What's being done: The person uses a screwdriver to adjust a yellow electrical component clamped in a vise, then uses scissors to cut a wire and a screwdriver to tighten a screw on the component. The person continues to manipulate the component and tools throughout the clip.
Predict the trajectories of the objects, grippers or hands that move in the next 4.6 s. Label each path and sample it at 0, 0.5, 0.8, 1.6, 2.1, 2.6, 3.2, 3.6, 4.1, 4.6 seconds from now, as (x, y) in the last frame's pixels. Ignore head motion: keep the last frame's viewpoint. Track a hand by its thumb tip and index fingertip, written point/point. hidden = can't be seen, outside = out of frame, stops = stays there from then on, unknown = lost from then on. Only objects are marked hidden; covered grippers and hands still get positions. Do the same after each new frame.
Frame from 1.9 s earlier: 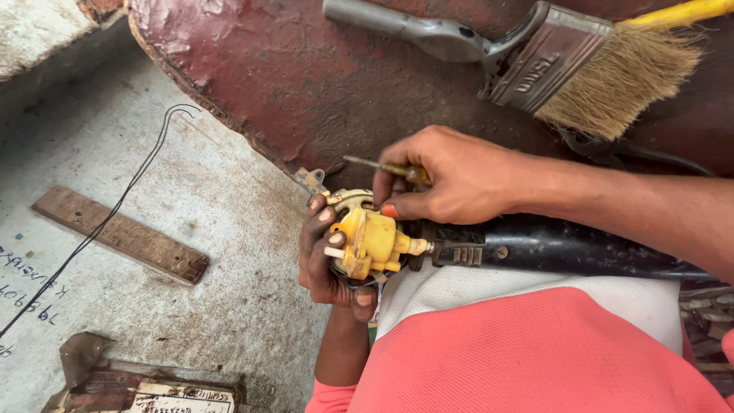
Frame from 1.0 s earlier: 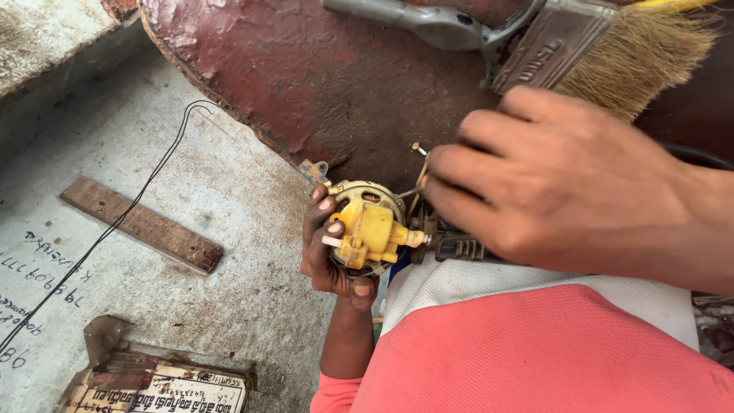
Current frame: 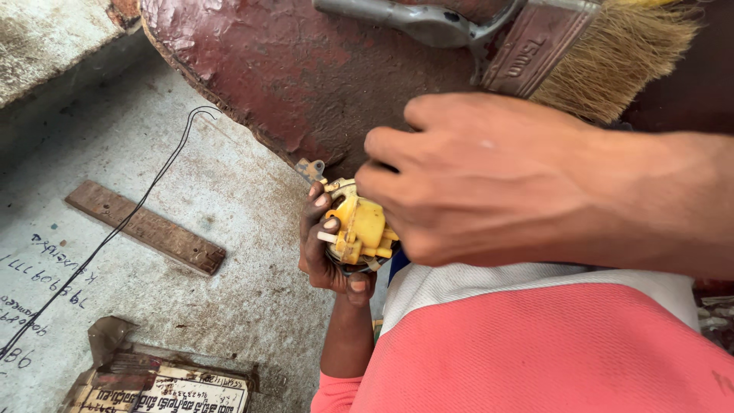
fan motor with yellow gearbox: (359, 227) (362, 247) (368, 252) (363, 253) (364, 260) (354, 264) (357, 275) (367, 274) (382, 251) (398, 220)
yellow-handled screwdriver: hidden hidden hidden hidden hidden hidden hidden hidden outside (529, 217)
gray box capacitor with wires: (310, 170) (315, 172) (322, 167) (320, 177) (320, 183) (309, 192) (293, 229) (304, 241) hidden hidden
left hand: (357, 283)/(337, 215) (365, 288)/(339, 219) (372, 287)/(337, 211) (370, 292)/(323, 213) (368, 296)/(336, 222) (358, 303)/(323, 225) (354, 338)/(318, 247) (364, 336)/(323, 243) (403, 304)/(371, 202) (403, 274)/(370, 180)
right hand: (453, 213)/(465, 188) (422, 237)/(432, 213) (384, 279)/(405, 257) (408, 275)/(401, 282) (401, 282)/(411, 260) (409, 256)/(420, 235) (659, 220)/(632, 200) outside outside (530, 247)/(522, 227)

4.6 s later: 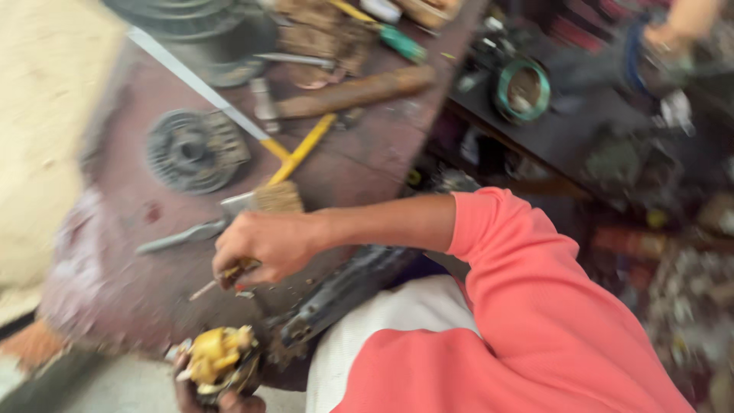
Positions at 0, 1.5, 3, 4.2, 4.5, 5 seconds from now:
fan motor with yellow gearbox: (220, 360) (187, 411) outside stops
yellow-handled screwdriver: (225, 279) (160, 337) (161, 339) (176, 331) (171, 319) (188, 300)
left hand: (234, 387)/(197, 354) (223, 397)/(156, 409) (227, 393)/(168, 403) (227, 394)/(170, 404) (228, 392)/(166, 407) (233, 383)/outside
right hand: (242, 292)/(228, 285) (192, 353)/(181, 358) (191, 326)/(163, 367) (193, 317)/(168, 344) (195, 307)/(171, 338) (204, 284)/(177, 309)

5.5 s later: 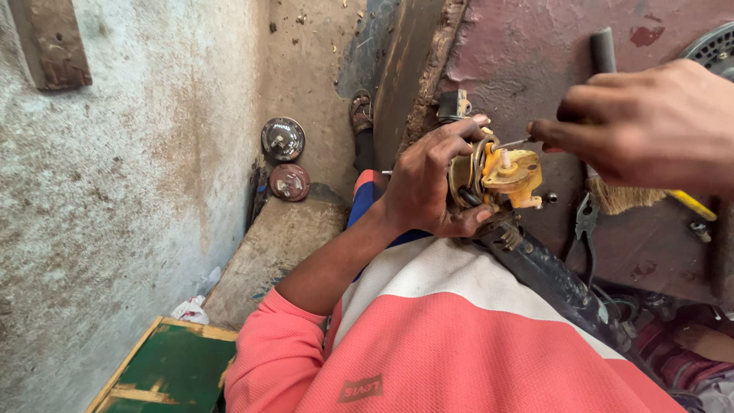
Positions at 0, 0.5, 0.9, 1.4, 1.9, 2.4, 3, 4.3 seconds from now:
fan motor with yellow gearbox: (491, 176) (496, 173) (497, 170) (494, 171) (521, 150) (537, 133) (626, 177) (626, 177)
yellow-handled screwdriver: (550, 135) (521, 144) (519, 145) (482, 83) (669, 120) (664, 179) (624, 261) (647, 247)
gray box capacitor with wires: (453, 106) (459, 106) (460, 105) (462, 93) (637, 101) (615, 177) (615, 218) (615, 229)
left hand: (492, 206)/(464, 147) (493, 205)/(464, 148) (493, 205)/(462, 148) (496, 209)/(459, 118) (519, 177)/(505, 97) (534, 151)/(522, 91) (581, 241)/(664, 188) (591, 240)/(630, 208)
right hand: (578, 153)/(539, 126) (573, 161)/(551, 133) (560, 158)/(539, 138) (485, 109)/(456, 69) (625, 112)/(645, 106) (635, 191)/(626, 169) (616, 219)/(629, 224) (593, 243)/(646, 227)

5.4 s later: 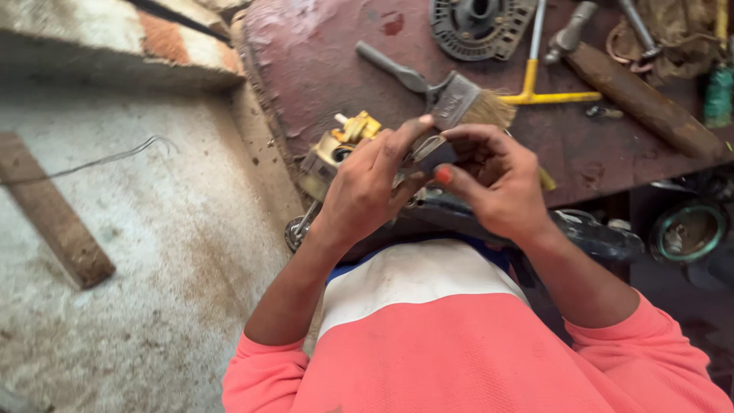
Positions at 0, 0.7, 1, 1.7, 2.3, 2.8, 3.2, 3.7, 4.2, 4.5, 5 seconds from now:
yellow-handled screwdriver: (541, 176) (494, 138) (485, 136) (537, 158) stops
gray box capacitor with wires: (429, 150) (449, 132) (471, 135) (452, 164) (444, 176) (417, 186) (410, 172) (401, 127) (387, 106) (401, 104) (412, 138)
pink-handled scissors: (625, 48) (625, 48) (625, 48) (625, 48) (625, 48) (625, 48) (625, 48) (667, 12) (669, 172) (460, 195) (442, 184)
crumpled brown rag: (671, 34) (671, 34) (671, 34) (681, 10) outside (708, 88) (690, 51) stops
short steel shaft: (638, 25) (638, 25) (638, 25) (647, 14) (705, 51) (699, 48) hidden hidden hidden hidden hidden
left hand: (430, 179)/(423, 118) (409, 178)/(404, 121) (395, 156)/(395, 142) (395, 164)/(388, 154) (392, 159)/(386, 153) (387, 167)/(380, 155) (401, 165)/(388, 155) (372, 131)/(365, 122) (359, 97)/(356, 99) (371, 105)/(375, 105) (378, 141)/(387, 137)
right hand: (440, 173)/(444, 132) (448, 138)/(448, 109) (469, 148)/(455, 128) (647, 49)/outside outside (718, 29)/outside unknown

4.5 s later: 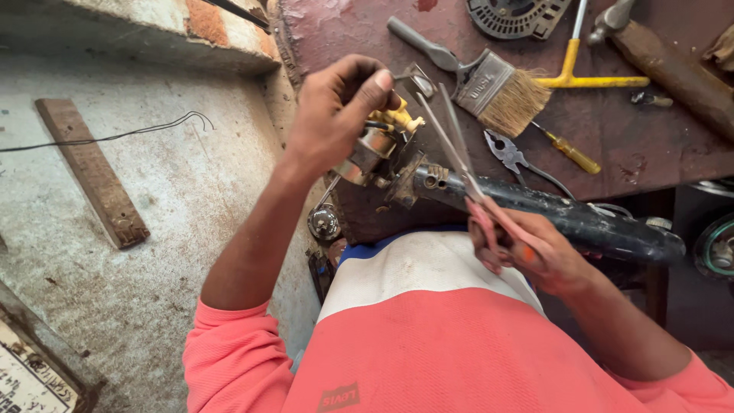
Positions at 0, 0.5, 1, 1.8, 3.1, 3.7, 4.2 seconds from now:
gray box capacitor with wires: (419, 83) (424, 115) (429, 124) (446, 106) (400, 106) stops
pink-handled scissors: (470, 184) (444, 173) (444, 179) (463, 159) (430, 156) (429, 145) (422, 148)
left hand: (388, 80)/(393, 82) (390, 114)/(401, 114) (400, 127)/(404, 122) (433, 104)/(439, 108) (390, 120)/(388, 112) (364, 105)/(373, 95) (359, 95)/(365, 83)
right hand: (528, 236)/(478, 224) (482, 238)/(461, 211) (461, 242)/(460, 218) (494, 210)/(474, 200) (450, 219)/(465, 185) (458, 202)/(456, 182) (446, 201)/(448, 184)

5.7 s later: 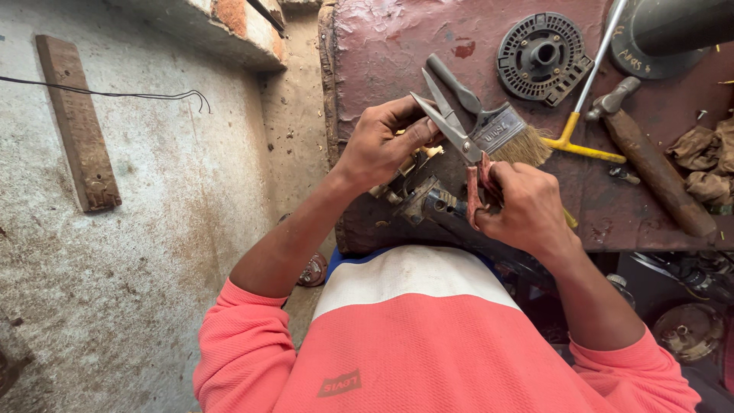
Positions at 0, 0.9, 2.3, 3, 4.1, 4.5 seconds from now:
pink-handled scissors: (470, 151) (465, 148) (494, 109) (530, 92) (477, 134) (465, 139)
left hand: (434, 125)/(446, 118) (428, 127)/(443, 131) (449, 132)/(444, 133) (427, 111)/(432, 107) (420, 117)/(424, 107) (429, 132)/(431, 117)
right hand: (477, 199)/(493, 187) (457, 209)/(484, 173) (460, 130)/(485, 121) (477, 132)/(503, 119) (466, 197)/(489, 152) (471, 192)/(495, 164)

